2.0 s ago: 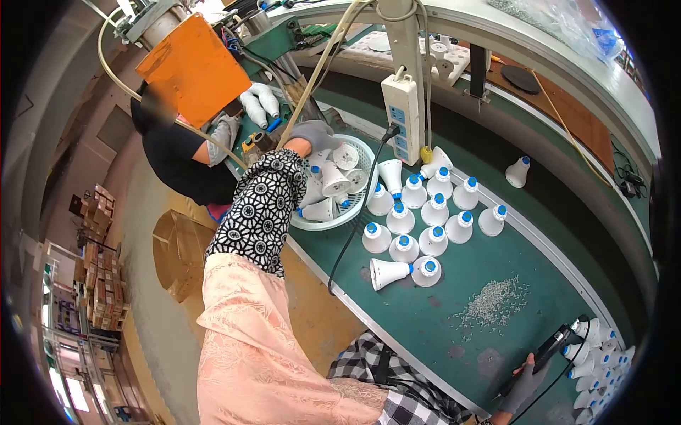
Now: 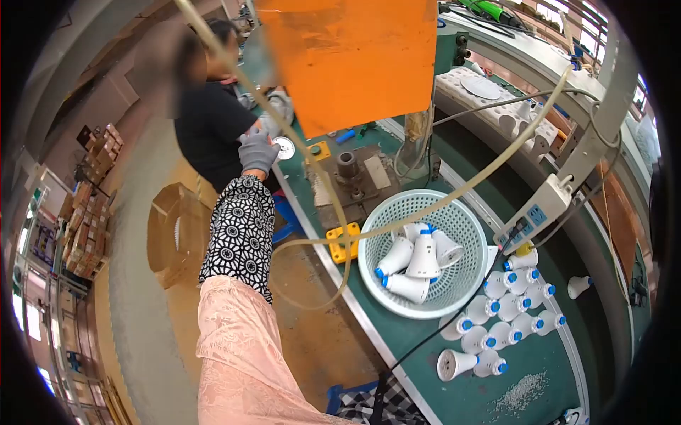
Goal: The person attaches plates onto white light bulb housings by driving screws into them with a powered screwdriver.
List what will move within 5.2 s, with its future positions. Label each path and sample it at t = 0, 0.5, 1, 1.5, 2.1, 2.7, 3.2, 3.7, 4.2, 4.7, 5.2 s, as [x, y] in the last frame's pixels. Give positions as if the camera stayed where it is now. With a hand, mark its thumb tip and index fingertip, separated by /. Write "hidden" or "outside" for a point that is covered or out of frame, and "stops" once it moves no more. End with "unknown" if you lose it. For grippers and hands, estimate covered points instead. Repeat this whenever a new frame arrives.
white bulb housing with blue tip: [579, 286] [579, 286] [579, 286] [579, 286] [579, 286] [593, 332] outside outside outside outside outside

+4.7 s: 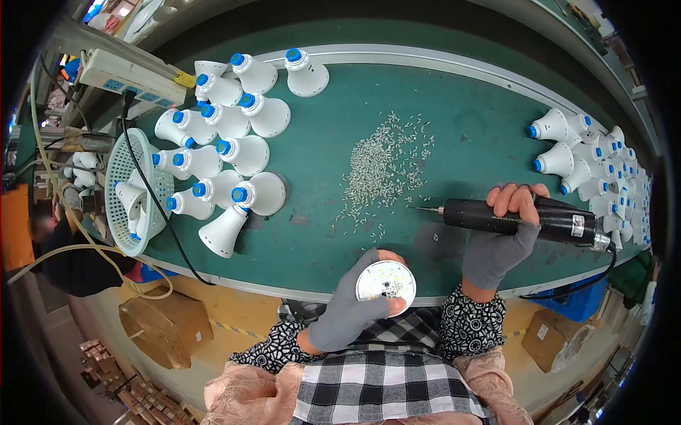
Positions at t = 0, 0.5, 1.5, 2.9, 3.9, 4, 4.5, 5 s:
black powered screwdriver: [516, 220] [503, 212] [536, 262] [529, 347] [534, 340] [554, 319] [526, 232] [542, 248]
white bulb housing with blue tip: [385, 287] [381, 281] [405, 310] [406, 296] [406, 295] [402, 294] [387, 278] [403, 283]
left hand: [402, 303]/[401, 266] [400, 300]/[399, 259] [413, 316]/[435, 280] [420, 308]/[417, 276] [421, 310]/[417, 270] [418, 313]/[411, 262] [393, 302]/[406, 265] [413, 309]/[420, 253]
right hand: [529, 198]/[536, 182] [519, 192]/[522, 176] [567, 244]/[566, 226] [552, 355]/[559, 324] [551, 360]/[565, 318] [583, 332]/[592, 288] [534, 210]/[544, 197] [571, 234]/[572, 226]

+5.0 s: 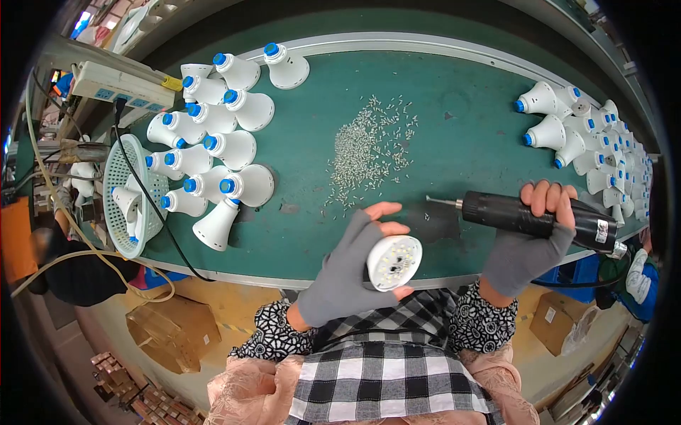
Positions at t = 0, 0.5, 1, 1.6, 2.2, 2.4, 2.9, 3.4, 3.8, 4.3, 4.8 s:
black powered screwdriver: [535, 218] [543, 247] [536, 249] [540, 259] [543, 260] [540, 261] [551, 274] [528, 307] [522, 301] [527, 294] [543, 272]
white bulb housing with blue tip: [392, 262] [417, 279] [415, 279] [415, 283] [418, 283] [417, 282] [402, 262] [405, 269] [404, 269] [405, 274] [396, 268]
left hand: [406, 290]/[407, 231] [423, 301]/[437, 248] [419, 299]/[434, 248] [422, 307]/[434, 250] [423, 308]/[437, 250] [424, 306]/[436, 248] [416, 295]/[415, 239] [418, 300]/[414, 250] [418, 301]/[416, 248] [417, 305]/[420, 251] [408, 300]/[394, 242]
right hand: [565, 200]/[565, 192] [580, 231]/[580, 216] [570, 235]/[574, 214] [577, 248]/[580, 225] [576, 252]/[582, 225] [572, 253]/[579, 226] [590, 273]/[594, 248] [545, 326]/[575, 290] [535, 316]/[565, 283] [537, 296]/[558, 273] [575, 269]/[585, 242]

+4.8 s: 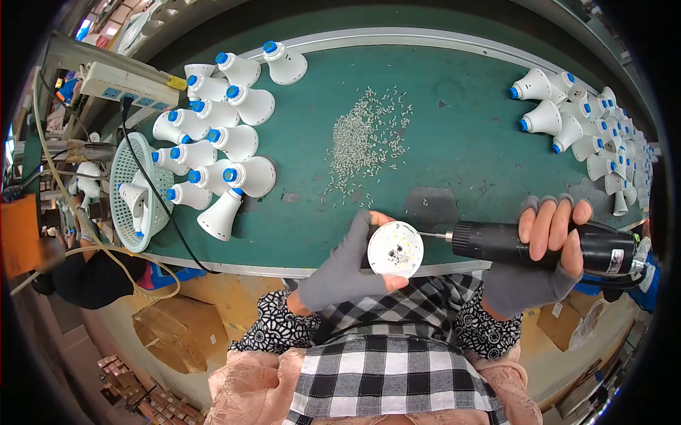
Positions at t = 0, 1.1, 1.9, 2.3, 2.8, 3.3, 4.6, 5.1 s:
black powered screwdriver: [541, 244] [527, 239] [520, 205] [503, 199] [523, 210] [523, 215] [535, 261] [527, 237]
white bulb housing with blue tip: [395, 251] [396, 251] [367, 231] [354, 228] [401, 274] [406, 277] [403, 255] [378, 255]
left hand: [407, 282]/[392, 226] [399, 264]/[404, 238] [338, 223]/[386, 208] [369, 260]/[377, 212] [407, 305]/[421, 249] [412, 306]/[427, 246] [416, 281]/[416, 232] [390, 244]/[397, 233]
right hand: [573, 238]/[582, 212] [545, 232]/[557, 205] [527, 186]/[536, 167] [506, 179]/[513, 165] [550, 180]/[546, 175] [551, 187]/[549, 178] [562, 253]/[573, 232] [561, 217]/[559, 194]

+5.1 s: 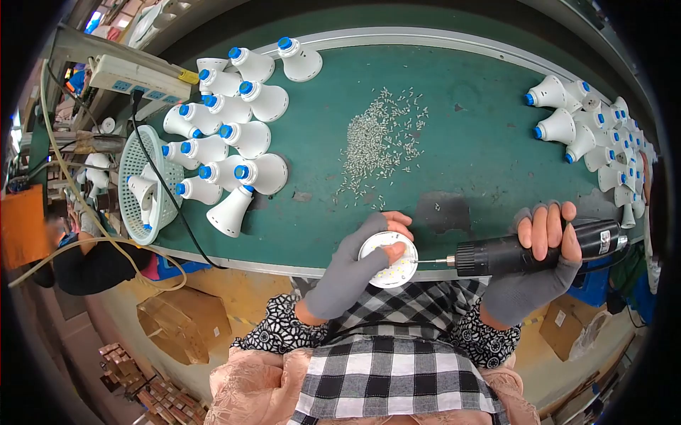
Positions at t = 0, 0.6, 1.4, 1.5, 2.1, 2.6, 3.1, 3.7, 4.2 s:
black powered screwdriver: [537, 250] [543, 252] [452, 199] [447, 199] [481, 185] [563, 278] [549, 276] [544, 268] [554, 252]
white bulb housing with blue tip: [388, 259] [414, 274] [406, 231] [405, 231] [398, 232] [426, 241] [430, 240] stops
left hand: [401, 249]/[408, 238] [423, 268]/[426, 253] [408, 210]/[414, 206] [404, 209]/[413, 206] [396, 211]/[413, 210] [430, 226]/[437, 219] [436, 229]/[442, 220] [437, 229]/[443, 219] [433, 223]/[440, 214]
right hand: [572, 231]/[572, 208] [583, 233]/[581, 212] [418, 211]/[432, 200] [415, 210]/[429, 202] [455, 186]/[462, 179] [621, 290]/[619, 254] [596, 293]/[602, 254] [592, 277]/[594, 245] [591, 248]/[592, 222]

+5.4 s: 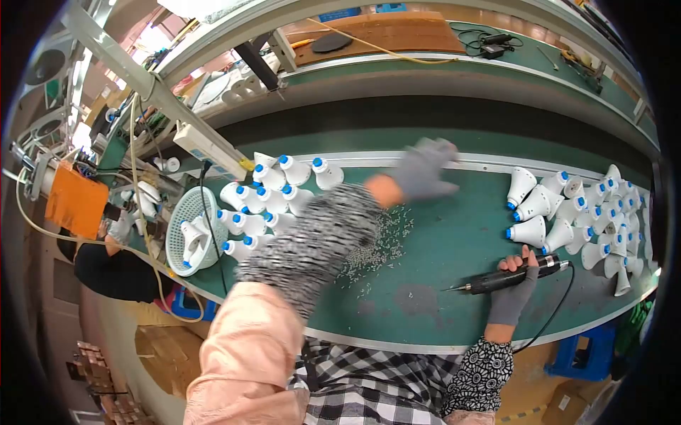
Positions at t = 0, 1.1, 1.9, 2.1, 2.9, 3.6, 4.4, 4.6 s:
black powered screwdriver: [511, 276] [444, 314] [477, 308] [474, 303] [488, 306] stops
white bulb housing with blue tip: [328, 174] [410, 311] [359, 326] [361, 326] [388, 334] stops
left hand: [451, 188]/[453, 159] [404, 338]/[411, 287] [361, 319]/[372, 317] [365, 321]/[375, 315] [387, 335]/[400, 316] [388, 338]/[403, 314] stops
right hand: [532, 253]/[528, 248] [420, 317]/[427, 294] [499, 291]/[501, 286] [492, 285]/[493, 282] [519, 286]/[513, 281] stops

